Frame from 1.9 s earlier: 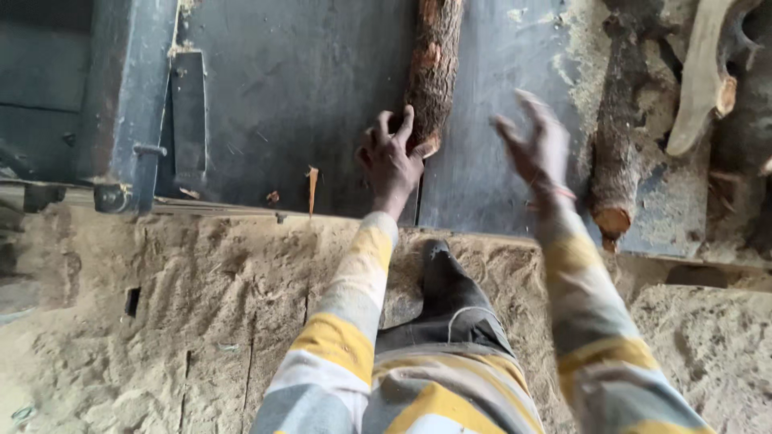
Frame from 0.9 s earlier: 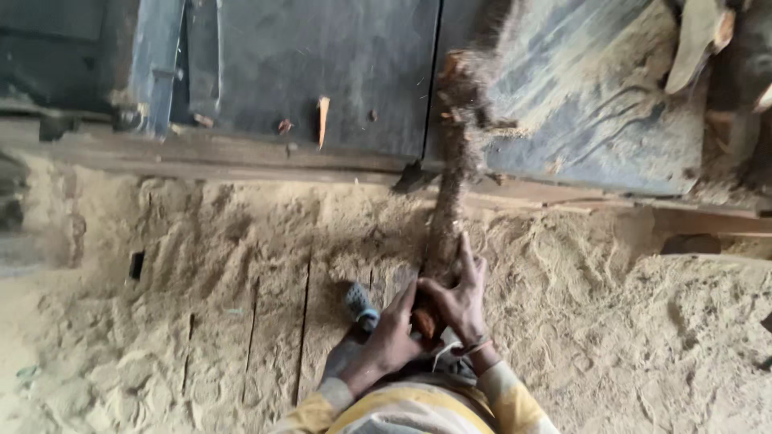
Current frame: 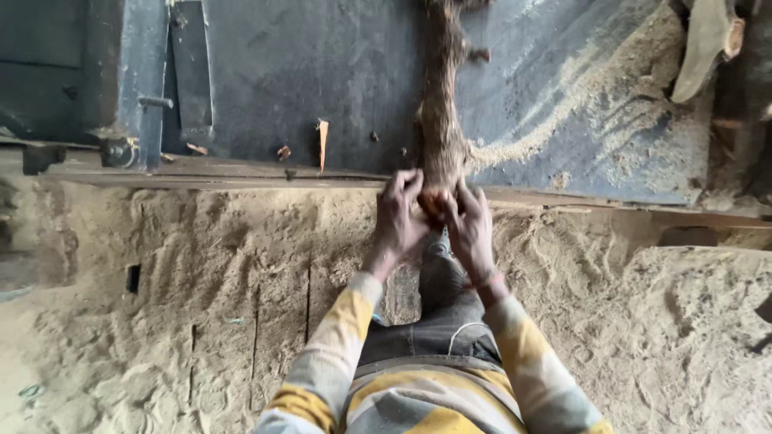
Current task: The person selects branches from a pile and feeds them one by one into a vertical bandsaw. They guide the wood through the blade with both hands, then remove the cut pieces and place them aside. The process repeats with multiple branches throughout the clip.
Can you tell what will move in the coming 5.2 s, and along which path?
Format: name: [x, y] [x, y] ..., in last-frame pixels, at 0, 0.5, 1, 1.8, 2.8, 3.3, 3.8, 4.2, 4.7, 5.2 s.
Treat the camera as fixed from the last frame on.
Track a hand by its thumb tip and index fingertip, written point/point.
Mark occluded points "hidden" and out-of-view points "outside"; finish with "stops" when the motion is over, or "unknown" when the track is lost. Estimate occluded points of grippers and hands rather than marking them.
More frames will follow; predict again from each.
thin knobbly branch with twig stubs: [442, 90] [434, 11] outside hidden hidden hidden hidden hidden hidden hidden
thick gnarled branch with pale cut face: [709, 46] [709, 46] [652, 67] [451, 176] [426, 50] [425, 77] [415, 51] [410, 15] hidden hidden
smooth grey curved log: [745, 84] [745, 84] [745, 84] [745, 84] [745, 84] [745, 84] [745, 84] [745, 84] [716, 87] [554, 103]
left hand: [439, 216]/[417, 174] [438, 60]/[397, 46] [424, 170]/[406, 166] [426, 352]/[408, 294] [430, 151]/[410, 114] [417, 188]/[408, 155] [414, 132]/[404, 105] [427, 44]/[383, 18] [460, 171]/[441, 154] [462, 233]/[444, 165]
right hand: [448, 200]/[462, 178] [476, 114]/[480, 103] [644, 73]/[680, 41] [430, 313]/[460, 268] [424, 107]/[453, 76] [427, 176]/[438, 147] [421, 126]/[429, 99] [496, 125]/[496, 112] [681, 114]/[759, 67] [503, 194]/[536, 180]

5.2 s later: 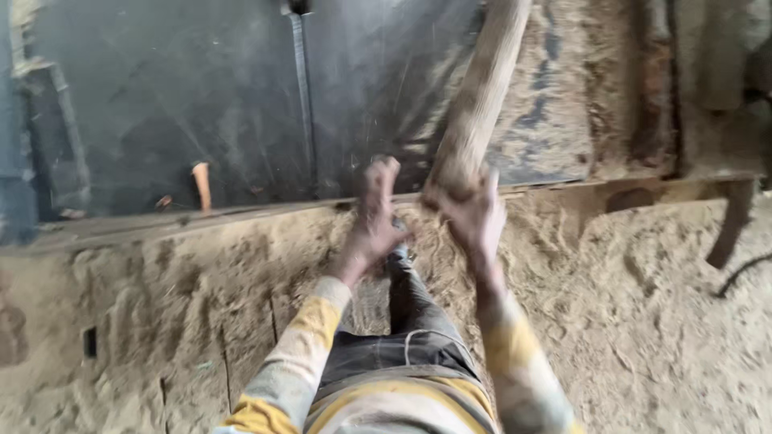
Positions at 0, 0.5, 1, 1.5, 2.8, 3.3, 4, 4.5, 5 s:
smooth grey curved log: [480, 96] [352, 166] [352, 118] [349, 63] [327, 6] hidden hidden hidden hidden
grey-brown log with slanted orange end: hidden hidden hidden hidden hidden hidden [471, 68] [377, 131] [366, 98]
left hand: [418, 227]/[392, 165] [397, 294]/[342, 238] [386, 243]/[336, 182] [380, 179]/[329, 115] [353, 131]/[327, 104] [348, 129]/[329, 106] [355, 177]/[337, 142] [386, 258]/[351, 213] [383, 200]/[343, 160]
right hand: [449, 185]/[480, 169] [355, 294]/[398, 228] [354, 235]/[387, 176] [347, 168]/[380, 105] [404, 99]/[408, 75] [422, 105]/[423, 95] [446, 102]/[497, 58] [361, 221]/[396, 168] [392, 138]/[396, 112]

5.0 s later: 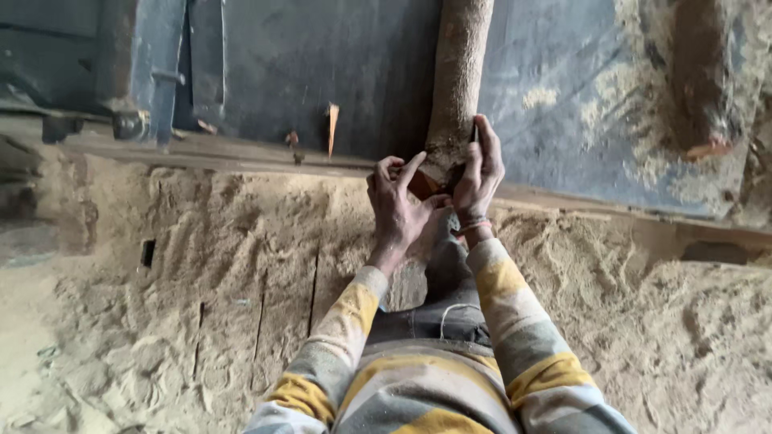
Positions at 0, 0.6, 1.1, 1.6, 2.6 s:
grey-brown log with slanted orange end: [460, 90] outside hidden hidden hidden
straight brown log: [702, 72] [702, 72] [661, 89] [441, 192] [435, 87]
left hand: [450, 199]/[419, 151] [479, 38]/[422, 1] [440, 126]/[408, 109] [433, 307]/[406, 258] [438, 200]/[413, 136]
right hand: [479, 139]/[487, 111] outside [624, 135]/[677, 89] [404, 274]/[459, 228] [418, 155]/[463, 101]

